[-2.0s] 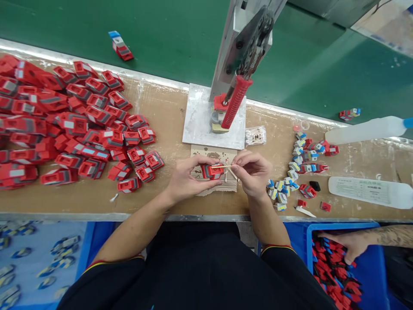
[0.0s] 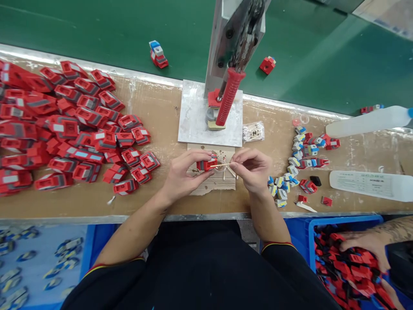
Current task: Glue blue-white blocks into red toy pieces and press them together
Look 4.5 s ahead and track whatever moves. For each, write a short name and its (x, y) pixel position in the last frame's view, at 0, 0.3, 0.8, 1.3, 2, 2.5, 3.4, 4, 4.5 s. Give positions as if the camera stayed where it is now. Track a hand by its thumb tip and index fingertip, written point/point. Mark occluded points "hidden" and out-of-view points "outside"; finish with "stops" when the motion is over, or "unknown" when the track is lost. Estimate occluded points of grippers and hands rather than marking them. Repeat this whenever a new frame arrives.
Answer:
red toy piece: (206, 164) (207, 164) (206, 164) (205, 164) (204, 164) (204, 164) (191, 151) (187, 149) (193, 159)
thin glue swab stick: (221, 165) (219, 166) (220, 166) (221, 165) (222, 164) (223, 164) (226, 170) (239, 174) (239, 174)
blue-white block: (300, 131) (300, 131) (300, 131) (300, 131) (300, 131) (300, 131) (300, 131) (303, 131) (264, 160)
left hand: (216, 172)/(214, 161) (216, 172)/(213, 162) (216, 172)/(212, 161) (215, 171)/(211, 160) (214, 170)/(211, 159) (214, 169)/(212, 159) (201, 163)/(186, 146) (190, 156)/(182, 134) (194, 162)/(195, 139)
right hand: (228, 164)/(234, 166) (225, 164)/(230, 167) (225, 164)/(230, 167) (225, 164)/(231, 167) (226, 163)/(232, 168) (226, 163)/(231, 168) (222, 174)/(221, 174) (295, 150)/(295, 143) (254, 164)/(256, 141)

